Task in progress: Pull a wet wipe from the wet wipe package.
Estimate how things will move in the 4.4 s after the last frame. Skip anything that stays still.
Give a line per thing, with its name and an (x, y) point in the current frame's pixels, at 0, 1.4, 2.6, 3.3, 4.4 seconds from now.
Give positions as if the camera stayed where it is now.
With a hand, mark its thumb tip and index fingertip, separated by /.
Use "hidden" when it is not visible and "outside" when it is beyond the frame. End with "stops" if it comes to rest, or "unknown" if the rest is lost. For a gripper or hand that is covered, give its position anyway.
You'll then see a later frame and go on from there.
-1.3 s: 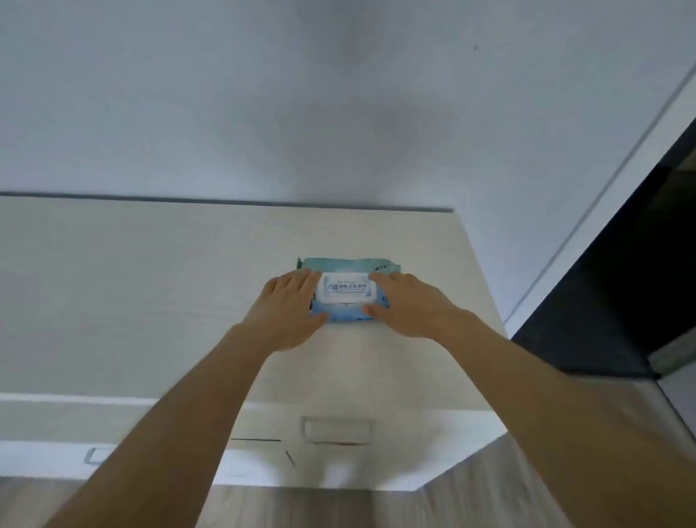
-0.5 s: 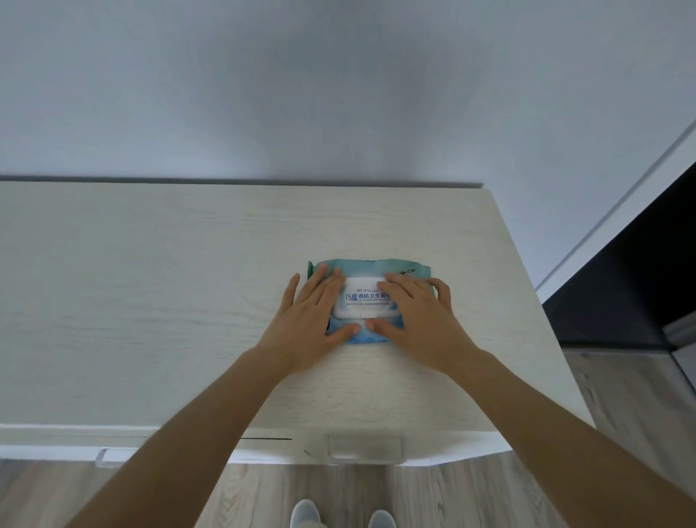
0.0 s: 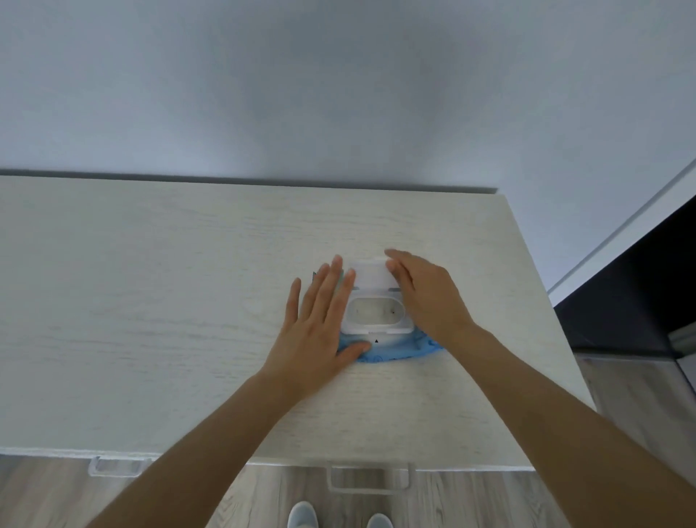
left hand: (371, 336)/(348, 265) (350, 308)/(364, 280) (366, 320)/(358, 290) stops
right hand: (392, 257)/(384, 248) (392, 303)/(384, 296) (374, 305)/(373, 309) (370, 307)/(372, 311) (374, 307)/(374, 305)

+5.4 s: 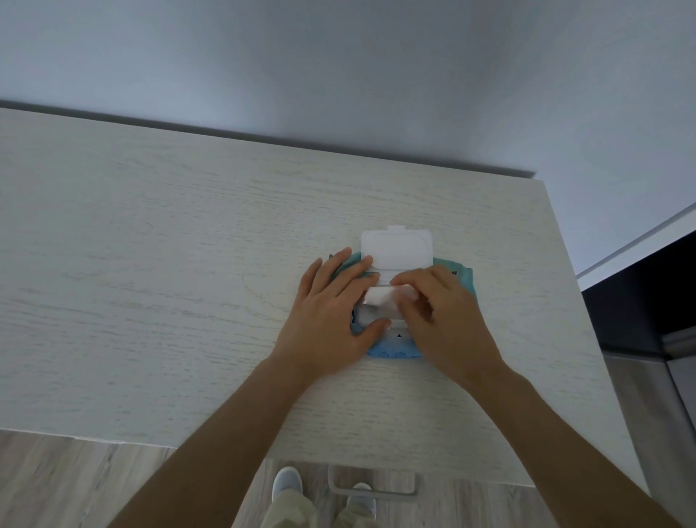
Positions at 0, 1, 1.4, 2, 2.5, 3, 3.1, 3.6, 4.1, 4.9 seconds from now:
white wet wipe: (394, 296) (409, 294) (422, 299) (498, 293) (446, 274) (465, 307) (482, 314) (631, 322) (546, 365) (546, 365)
left hand: (386, 318)/(374, 275) (389, 318)/(373, 277) (389, 316)/(373, 278) (389, 317)/(373, 277) (389, 316)/(373, 275) (388, 315)/(372, 273) (389, 316)/(372, 274) (390, 315)/(370, 272) (390, 317)/(373, 267) (393, 304)/(374, 264)
right hand: (397, 293)/(395, 285) (434, 284)/(434, 278) (455, 279)/(455, 274) (573, 226)/(564, 228) (445, 283)/(464, 249) (474, 304)/(478, 291) (483, 303)/(485, 295) (603, 281)/(607, 267) (480, 330)/(509, 272) (430, 301)/(435, 304)

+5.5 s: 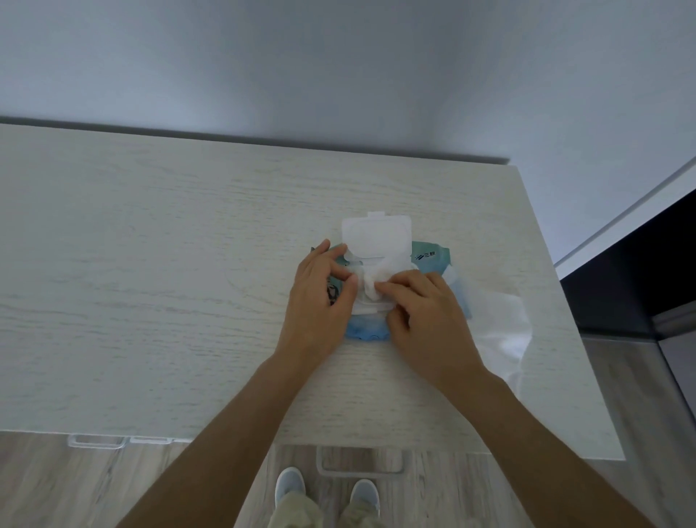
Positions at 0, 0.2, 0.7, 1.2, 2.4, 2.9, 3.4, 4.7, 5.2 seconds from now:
white wet wipe: (496, 327) (496, 327) (496, 327) (496, 327) (496, 327) (496, 327) (496, 327) (511, 408) (548, 449)
left hand: (351, 277)/(352, 280) (345, 272)/(350, 280) (337, 269)/(340, 280) (344, 273)/(345, 283) (361, 277)/(357, 273) (370, 303)/(370, 282) (371, 289)/(375, 268) (460, 388)/(448, 361) (476, 361)/(463, 350)
right hand: (394, 303)/(380, 287) (389, 311)/(372, 288) (393, 298)/(388, 270) (389, 307)/(374, 290) (381, 314)/(368, 280) (411, 297)/(404, 272) (402, 312)/(395, 295) (479, 377)/(482, 345) (496, 360)/(515, 379)

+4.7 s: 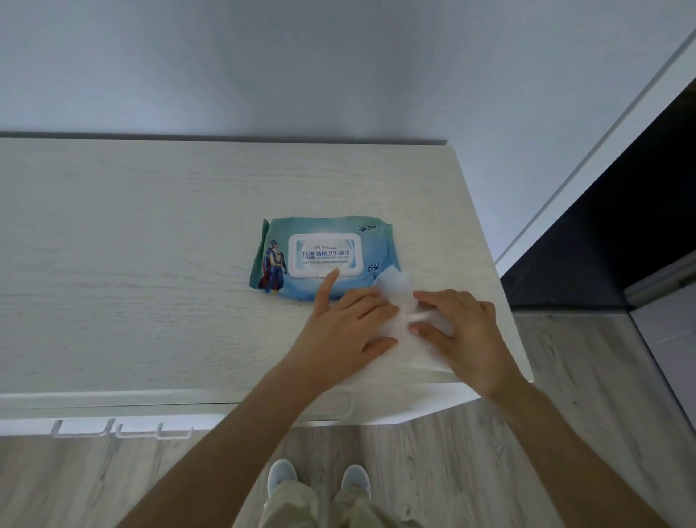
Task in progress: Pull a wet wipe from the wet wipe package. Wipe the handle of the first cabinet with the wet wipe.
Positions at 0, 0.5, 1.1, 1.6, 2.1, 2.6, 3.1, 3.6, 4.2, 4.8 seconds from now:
white wet wipe: (405, 324) (418, 339) (410, 342) (388, 335) (346, 339) (313, 361) (359, 384) (386, 381) (370, 386) (354, 387)
left hand: (392, 333)/(385, 315) (398, 305)/(390, 299) (403, 322)/(399, 321) (384, 314)/(370, 298) (308, 314)/(304, 302) (251, 405)/(252, 359) (292, 393)/(248, 378) (311, 384)/(244, 368) (307, 389)/(250, 377) (306, 383)/(250, 374)
right hand: (412, 325)/(413, 297) (425, 309)/(442, 323) (421, 320)/(424, 323) (402, 331)/(398, 314) (383, 320)/(385, 317) (356, 362)/(358, 354) (381, 403)/(383, 384) (377, 410)/(370, 417) (353, 416)/(350, 424) (340, 425)/(340, 426)

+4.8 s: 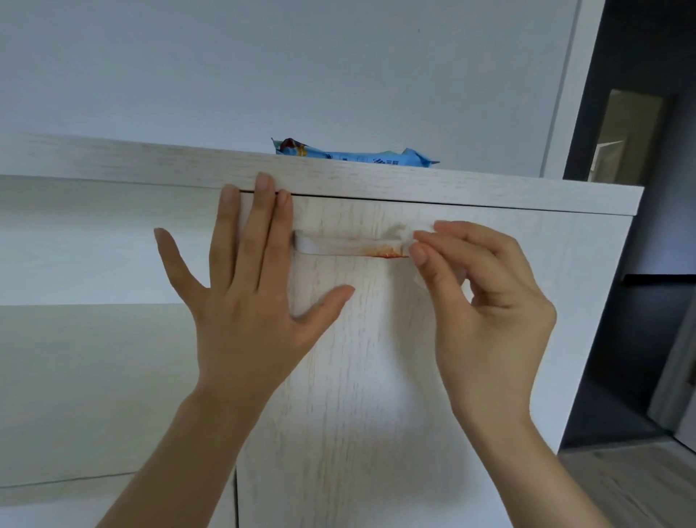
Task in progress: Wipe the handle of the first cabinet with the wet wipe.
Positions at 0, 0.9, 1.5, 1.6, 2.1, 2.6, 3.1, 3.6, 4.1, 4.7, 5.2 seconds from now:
white wet wipe: (419, 248) (421, 263) (440, 253) (454, 241) (414, 255) (400, 257) (396, 253) (411, 261) (393, 257) (375, 255) (367, 253)
left hand: (340, 266)/(266, 191) (340, 267)/(269, 192) (340, 267)/(269, 194) (340, 268)/(269, 194) (341, 271)/(270, 194) (341, 270)/(272, 192) (338, 277)/(273, 199) (335, 277)/(273, 201) (335, 277)/(273, 201) (331, 284)/(276, 207) (331, 285)/(276, 210)
right hand: (420, 247)/(424, 227) (429, 256)/(437, 226) (450, 244)/(455, 219) (457, 237)/(469, 207) (423, 248)/(428, 222) (408, 255)/(415, 228) (405, 258)/(416, 234) (421, 262)/(431, 237) (394, 264)/(407, 235) (382, 254)/(393, 226) (377, 253)/(386, 224)

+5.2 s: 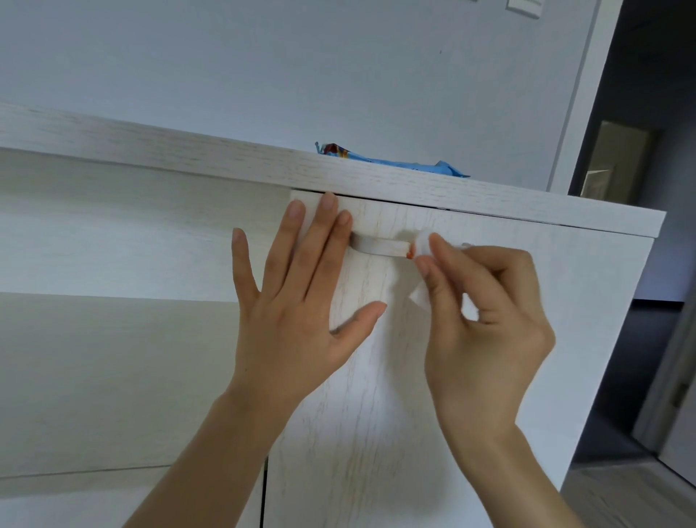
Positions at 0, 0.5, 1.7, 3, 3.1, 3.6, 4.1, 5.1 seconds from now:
white wet wipe: (423, 257) (431, 260) (372, 256) (356, 273) (356, 269) (482, 275) (453, 270) outside
left hand: (376, 286)/(331, 211) (359, 308)/(322, 230) (344, 320)/(314, 237) (343, 318)/(312, 240) (344, 318)/(313, 240) (344, 319)/(309, 240) (347, 317)/(314, 238) outside
right hand: (432, 258)/(444, 231) (437, 261)/(453, 231) (387, 257)/(389, 232) (355, 262)/(355, 246) (356, 249)/(360, 238) (498, 243)/(499, 240) (459, 254)/(467, 247) outside

